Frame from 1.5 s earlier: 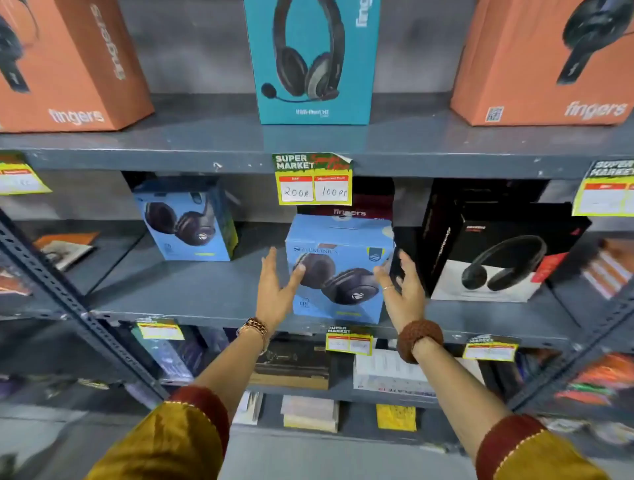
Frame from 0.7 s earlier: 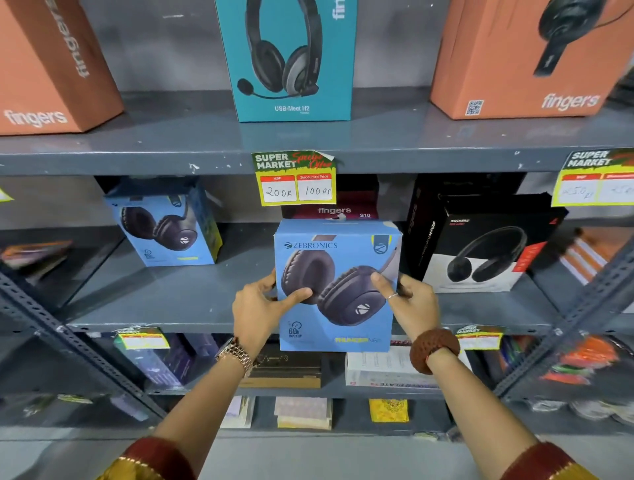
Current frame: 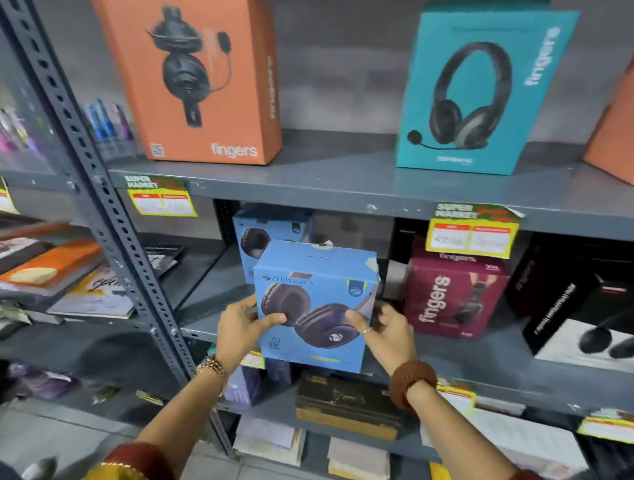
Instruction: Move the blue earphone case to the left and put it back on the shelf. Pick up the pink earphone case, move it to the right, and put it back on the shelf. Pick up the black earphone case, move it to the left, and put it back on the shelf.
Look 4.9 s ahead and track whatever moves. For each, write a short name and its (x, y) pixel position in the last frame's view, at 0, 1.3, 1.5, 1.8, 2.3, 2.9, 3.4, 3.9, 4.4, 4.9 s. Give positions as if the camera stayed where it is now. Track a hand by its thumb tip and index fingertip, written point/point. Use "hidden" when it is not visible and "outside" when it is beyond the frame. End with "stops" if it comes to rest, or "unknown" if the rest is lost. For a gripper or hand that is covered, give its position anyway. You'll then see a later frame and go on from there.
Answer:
blue headphone box: (315, 307) (250, 279) stops
pink fingers headphone box: (454, 292) (454, 292) (454, 292) (454, 292) (460, 299) (409, 335) (349, 293) (340, 291) stops
left hand: (284, 315)/(276, 300) (273, 332)/(276, 327) (346, 327)/(349, 320) (415, 292)/(398, 280) (426, 294)/(408, 282) (368, 328)/(357, 309) (309, 317)/(307, 289) (345, 337)/(331, 310) (540, 352)/(521, 326) (599, 315)/(553, 294)
right hand: (342, 311)/(351, 304) (387, 339)/(398, 328) (465, 337)/(476, 326) (502, 295)/(515, 286) (497, 285)/(489, 285) (455, 310)/(449, 305) (390, 286)/(387, 277) (442, 321)/(435, 310) outside outside

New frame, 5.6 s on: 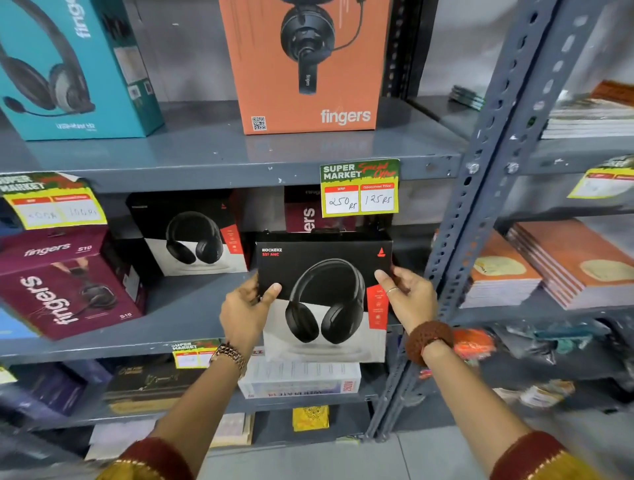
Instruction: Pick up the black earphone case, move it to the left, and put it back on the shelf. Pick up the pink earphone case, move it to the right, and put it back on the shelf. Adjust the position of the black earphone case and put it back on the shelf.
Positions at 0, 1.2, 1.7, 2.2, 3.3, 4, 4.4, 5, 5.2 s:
pink fingers headphone box: (69, 283) (69, 283) (69, 283) (75, 279) (306, 301) (324, 265) (335, 264) stops
black and white headphone box: (324, 299) (182, 268) (178, 271) stops
left hand: (275, 284)/(263, 274) (131, 278)/(121, 261) (17, 323)/(20, 305) outside (232, 302)/(265, 291) (284, 250)/(292, 254) (266, 266)/(260, 263) (78, 267)/(88, 265) (72, 256)/(108, 253)
right hand: (379, 273)/(379, 268) (236, 269)/(243, 252) (139, 323)/(146, 307) (41, 266)/(92, 245) (349, 297)/(352, 274) (370, 259)/(368, 245) (371, 258)/(379, 237) (226, 249)/(238, 239) (212, 245)/(226, 240)

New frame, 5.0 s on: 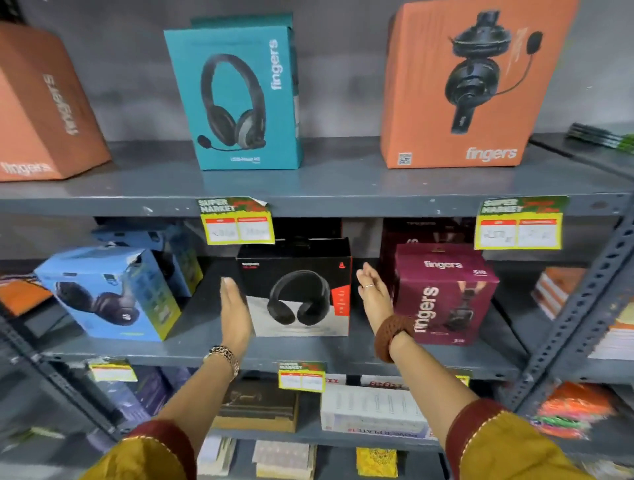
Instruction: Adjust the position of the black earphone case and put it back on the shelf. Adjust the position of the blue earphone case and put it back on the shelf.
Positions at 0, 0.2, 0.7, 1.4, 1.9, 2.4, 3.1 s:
blue headphone box: (107, 295) (107, 295) (107, 295) (107, 295) (107, 295) (146, 294) (147, 290)
black and white headphone box: (296, 291) (295, 290) (283, 290) (286, 290) (295, 289) stops
left hand: (229, 279)/(226, 279) (229, 270)/(240, 269) (211, 265)/(225, 267) (216, 266)/(227, 264) (114, 311)/(117, 314) (5, 262)/(52, 267) (12, 266)/(40, 264)
right hand: (356, 273)/(359, 264) (341, 268)/(347, 264) (329, 273)/(335, 265) (332, 275)/(337, 264) (241, 299)/(240, 284) (116, 276)/(137, 273) (113, 273)/(137, 267)

